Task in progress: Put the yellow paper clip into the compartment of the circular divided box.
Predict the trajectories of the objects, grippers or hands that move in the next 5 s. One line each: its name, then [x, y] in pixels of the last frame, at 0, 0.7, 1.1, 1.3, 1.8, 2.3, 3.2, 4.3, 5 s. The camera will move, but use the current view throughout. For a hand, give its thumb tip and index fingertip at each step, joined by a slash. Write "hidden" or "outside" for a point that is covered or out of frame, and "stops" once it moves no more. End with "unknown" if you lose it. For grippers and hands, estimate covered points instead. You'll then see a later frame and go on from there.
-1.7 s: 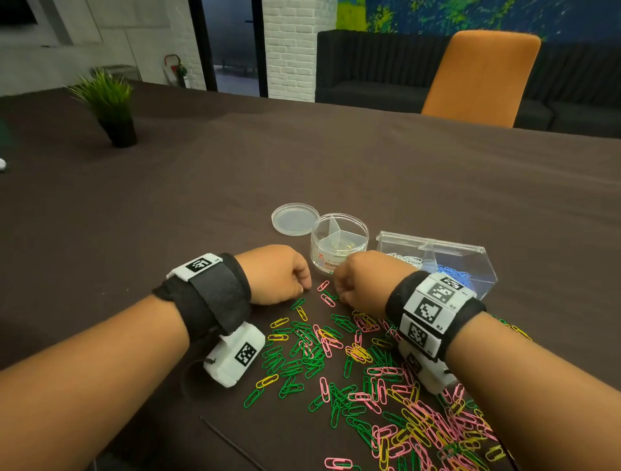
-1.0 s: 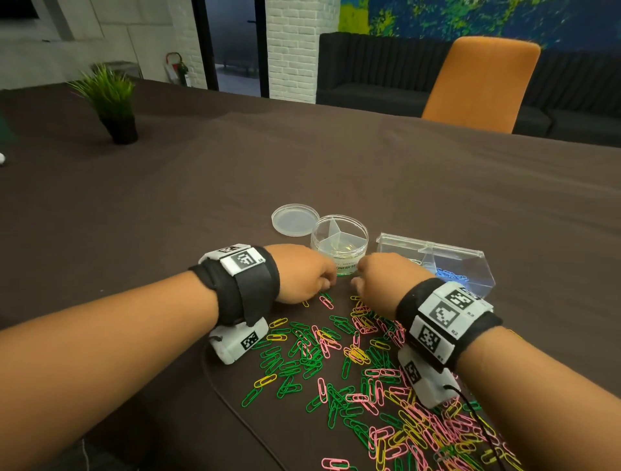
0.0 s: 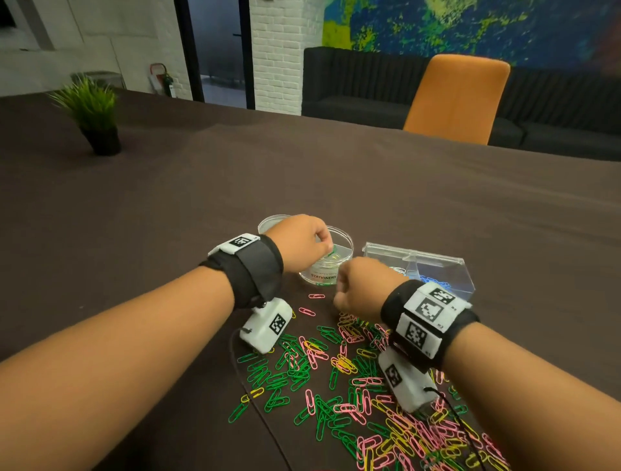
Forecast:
left hand: [330, 244]/[328, 249] [318, 225]/[338, 224] [338, 246]/[350, 247] [359, 307]/[359, 305] [351, 309]/[355, 313] [357, 311]/[354, 313] [380, 303]/[377, 314] [354, 313]/[355, 317] [367, 287]/[365, 293]
right hand: [338, 295]/[342, 294] [363, 250]/[354, 250] [382, 310]/[363, 304] [395, 308]/[389, 311] [400, 317]/[393, 315] [397, 311]/[395, 310] [405, 324]/[394, 325] [409, 333]/[409, 333] [414, 315]/[401, 318]

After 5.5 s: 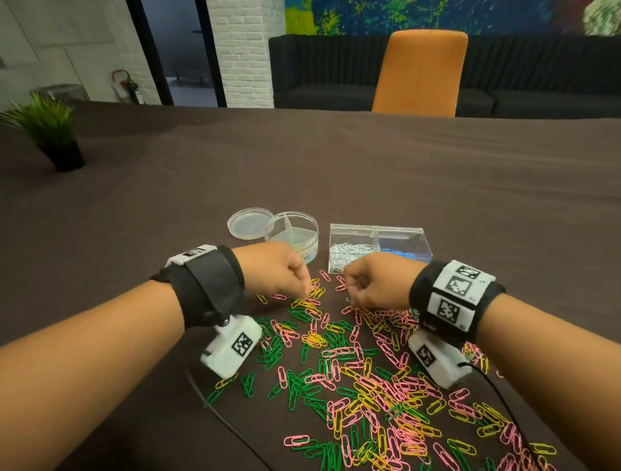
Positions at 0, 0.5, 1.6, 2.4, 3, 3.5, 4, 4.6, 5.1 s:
left hand: [307, 297]/[305, 294] [296, 269]/[288, 274] [291, 306]/[285, 307] [288, 212]/[288, 219] [288, 216]/[311, 217] [295, 225]/[306, 222] [289, 312]/[289, 311] [236, 287]/[256, 295] [250, 314]/[245, 318]
right hand: [355, 293]/[357, 298] [344, 254]/[350, 266] [343, 336]/[343, 323] [304, 211]/[300, 219] [326, 225]/[314, 227] [335, 318]/[337, 316] [335, 324]/[333, 321] [334, 290]/[319, 298] [302, 308]/[310, 312]

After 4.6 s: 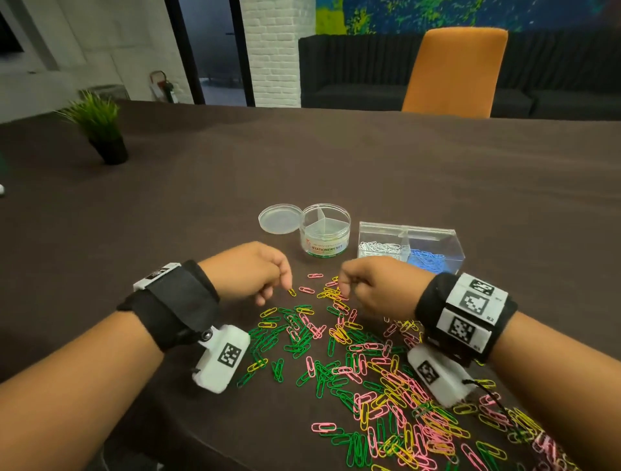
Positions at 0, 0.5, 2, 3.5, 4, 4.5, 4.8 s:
green paper clip: hidden hidden hidden [298, 265] [285, 275] [285, 275] [281, 282]
left hand: [269, 278]/[287, 286] [281, 304]/[275, 307] [252, 264]/[234, 289] [298, 241]/[290, 239] [321, 215]/[339, 221] [306, 234]/[311, 234] [284, 280]/[281, 279]
right hand: [363, 285]/[349, 293] [331, 301]/[338, 306] [300, 305]/[306, 305] [338, 210]/[315, 211] [369, 227]/[358, 229] [360, 271]/[358, 271] [456, 324]/[464, 316]

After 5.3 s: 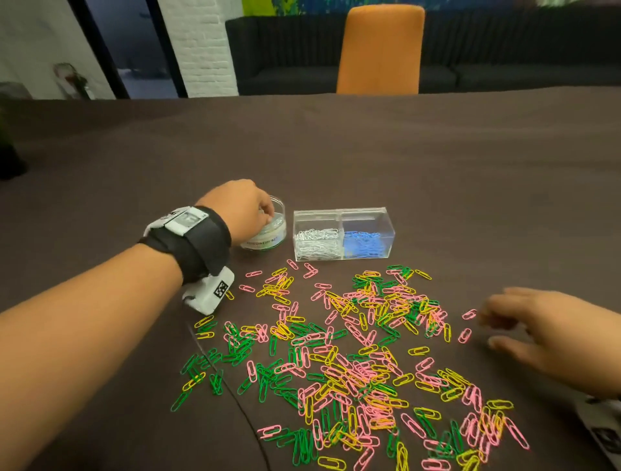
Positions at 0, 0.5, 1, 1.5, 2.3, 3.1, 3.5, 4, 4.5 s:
left hand: [268, 215]/[272, 218] [368, 278]/[358, 278] [343, 268]/[344, 271] [341, 267]/[367, 275] [347, 260]/[352, 265] [337, 267]/[336, 266] [336, 269]/[330, 271] [370, 262]/[372, 270] [390, 276]/[379, 282]
right hand: [494, 356]/[485, 336] [403, 264]/[390, 263] [392, 261]/[396, 263] [402, 260]/[390, 260] [392, 275]/[391, 279] [395, 271]/[393, 274] [387, 282]/[385, 281] [444, 223]/[442, 223] [411, 281]/[414, 273]

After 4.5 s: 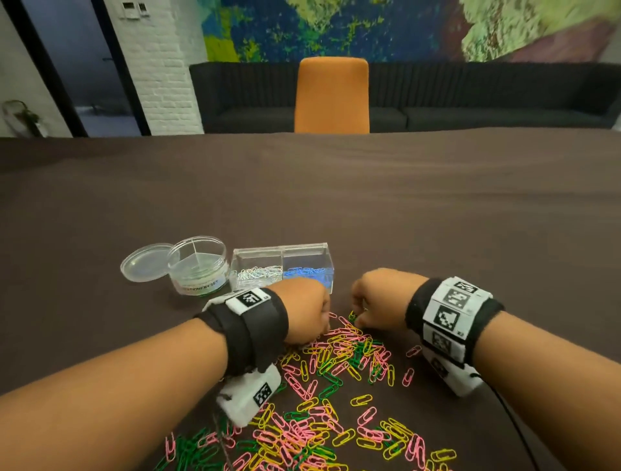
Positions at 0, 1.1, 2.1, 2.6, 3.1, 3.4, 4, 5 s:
left hand: [331, 317]/[321, 324] [158, 239]/[174, 235] [250, 292]/[252, 293] [309, 334]/[315, 338] [353, 344]/[348, 340] [323, 336]/[334, 334] [362, 360]/[350, 352] [365, 352]/[351, 346]
right hand: [352, 320]/[356, 312] [192, 238]/[188, 240] [330, 284]/[320, 288] [373, 340]/[376, 338] [385, 316]/[378, 312] [375, 315]/[376, 324] [376, 314]/[380, 314] [393, 348]/[392, 346]

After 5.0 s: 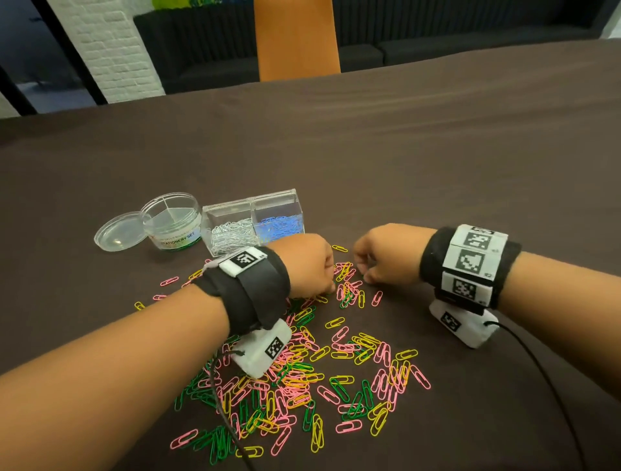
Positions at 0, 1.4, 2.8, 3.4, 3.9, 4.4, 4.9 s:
left hand: [337, 282]/[325, 279] [164, 176]/[166, 165] [184, 247]/[186, 249] [258, 275]/[256, 268] [245, 273]/[249, 277] [261, 279]/[262, 285] [263, 275]/[268, 279]
right hand: [363, 275]/[362, 274] [324, 214]/[325, 209] [279, 219]/[264, 223] [314, 299]/[283, 296] [324, 278]/[302, 275] [333, 276]/[333, 276] [327, 281]/[328, 287]

